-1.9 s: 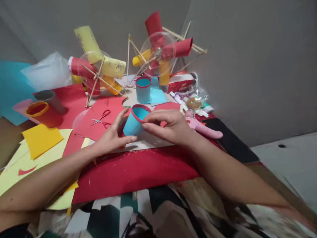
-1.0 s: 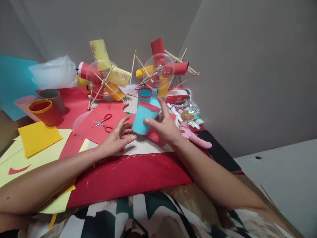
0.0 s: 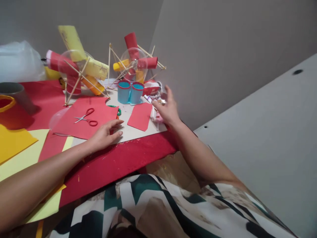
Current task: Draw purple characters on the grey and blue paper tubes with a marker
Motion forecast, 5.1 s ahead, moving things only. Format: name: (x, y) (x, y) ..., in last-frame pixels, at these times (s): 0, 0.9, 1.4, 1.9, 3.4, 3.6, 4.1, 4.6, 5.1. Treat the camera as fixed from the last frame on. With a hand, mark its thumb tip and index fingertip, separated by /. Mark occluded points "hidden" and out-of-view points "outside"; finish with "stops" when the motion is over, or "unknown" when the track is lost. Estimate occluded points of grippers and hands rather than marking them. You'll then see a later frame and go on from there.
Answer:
pink hot glue gun: (157, 116) (157, 116) (157, 116) (164, 119) (160, 117) stops
black smartphone: hidden (181, 121) (180, 121) (183, 117) (184, 113) stops
left hand: (124, 133)/(125, 123) (126, 134)/(126, 127) (128, 134)/(127, 128) (161, 119)/(156, 109) (156, 116)/(153, 110) stops
right hand: (152, 102)/(164, 84) (174, 130)/(179, 115) (176, 127)/(178, 115) (173, 130)/(175, 114) (174, 128)/(177, 112) (174, 128)/(178, 111) (174, 128)/(177, 112) (174, 128)/(178, 111) (173, 128)/(180, 111)

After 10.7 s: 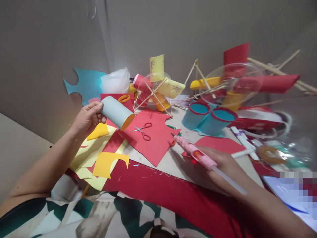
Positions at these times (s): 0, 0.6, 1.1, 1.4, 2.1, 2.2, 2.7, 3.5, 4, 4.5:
grey paper tube: (117, 112) (145, 128) (159, 135) (157, 141) (149, 139) (149, 139) (155, 140) (178, 135) (172, 139) (174, 134)
pink hot glue gun: (195, 152) (242, 170) (246, 177) (249, 181) stops
left hand: (108, 105)/(101, 109) (136, 132)/(132, 130) (150, 149)/(150, 144) (148, 156)/(149, 151) (151, 147)/(147, 154) (151, 145)/(149, 153) (152, 149)/(155, 150) (134, 134)/(131, 113) (126, 105)/(127, 101) unknown
right hand: (190, 157)/(185, 157) (235, 172)/(241, 170) (207, 156)/(202, 131) (173, 139)/(163, 134) (159, 156)/(173, 129) (157, 156)/(177, 128) (163, 152)/(167, 130) (156, 146)/(171, 131) (155, 150)/(171, 123) (157, 146)/(172, 127)

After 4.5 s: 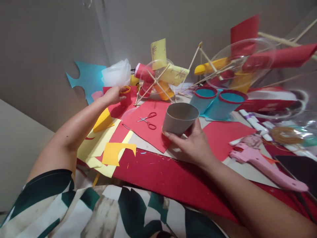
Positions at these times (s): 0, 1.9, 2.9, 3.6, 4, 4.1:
grey paper tube: (180, 119) (176, 122) (170, 122) (158, 122) (161, 128) (162, 129)
golden yellow paper rectangle: (103, 121) hidden (104, 113) stops
right hand: (163, 132)/(178, 113) (163, 137)/(174, 115) (158, 138)/(163, 116) (161, 131)/(168, 107) (160, 137)/(169, 111) (160, 137)/(170, 112)

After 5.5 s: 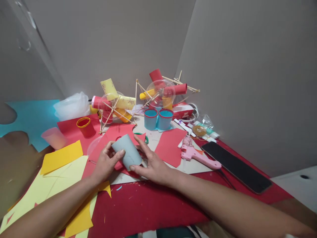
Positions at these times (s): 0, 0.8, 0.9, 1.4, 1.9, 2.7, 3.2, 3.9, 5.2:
grey paper tube: (127, 152) (128, 152) (128, 153) (128, 154) (132, 159) (129, 146) (132, 143) (130, 147) (134, 148)
left hand: (127, 149)/(121, 148) (127, 150)/(121, 147) (127, 150)/(120, 146) (126, 152)/(118, 149) (130, 162)/(126, 154) (120, 146)/(118, 140) (124, 151)/(116, 134) (119, 145)/(117, 146) (134, 170)/(131, 143)
right hand: (128, 169)/(131, 136) (129, 169)/(131, 137) (130, 169)/(132, 138) (130, 170)/(134, 138) (131, 170)/(136, 141) (132, 161)/(138, 134) (138, 148)/(136, 138) (137, 150)/(133, 144) (129, 166)/(127, 147)

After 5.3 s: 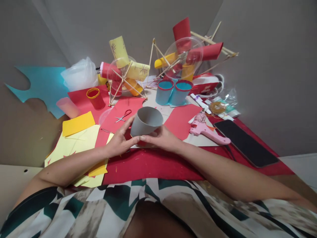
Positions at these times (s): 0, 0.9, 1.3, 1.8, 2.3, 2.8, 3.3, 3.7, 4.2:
grey paper tube: (146, 124) (152, 113) (151, 114) (150, 115) (150, 116) (168, 99) (158, 107) (152, 113) (143, 119)
clear round plastic lid: (105, 117) (108, 112) (108, 114) (106, 114) (96, 110) (119, 115) (122, 121) (119, 118) (116, 116)
left hand: (141, 139)/(140, 115) (110, 113)/(107, 108) (108, 115)/(109, 114) (105, 114)/(108, 108) (91, 96)/(91, 92) (107, 101)/(110, 100) (111, 111)/(113, 111) (117, 110)/(112, 96) (143, 133)/(140, 110)
right hand: (137, 136)/(135, 122) (153, 114)/(157, 96) (151, 113)/(155, 99) (150, 115)/(154, 101) (150, 114)/(153, 102) (168, 99)/(173, 89) (159, 107)/(163, 94) (150, 116)/(157, 96) (145, 127)/(150, 98)

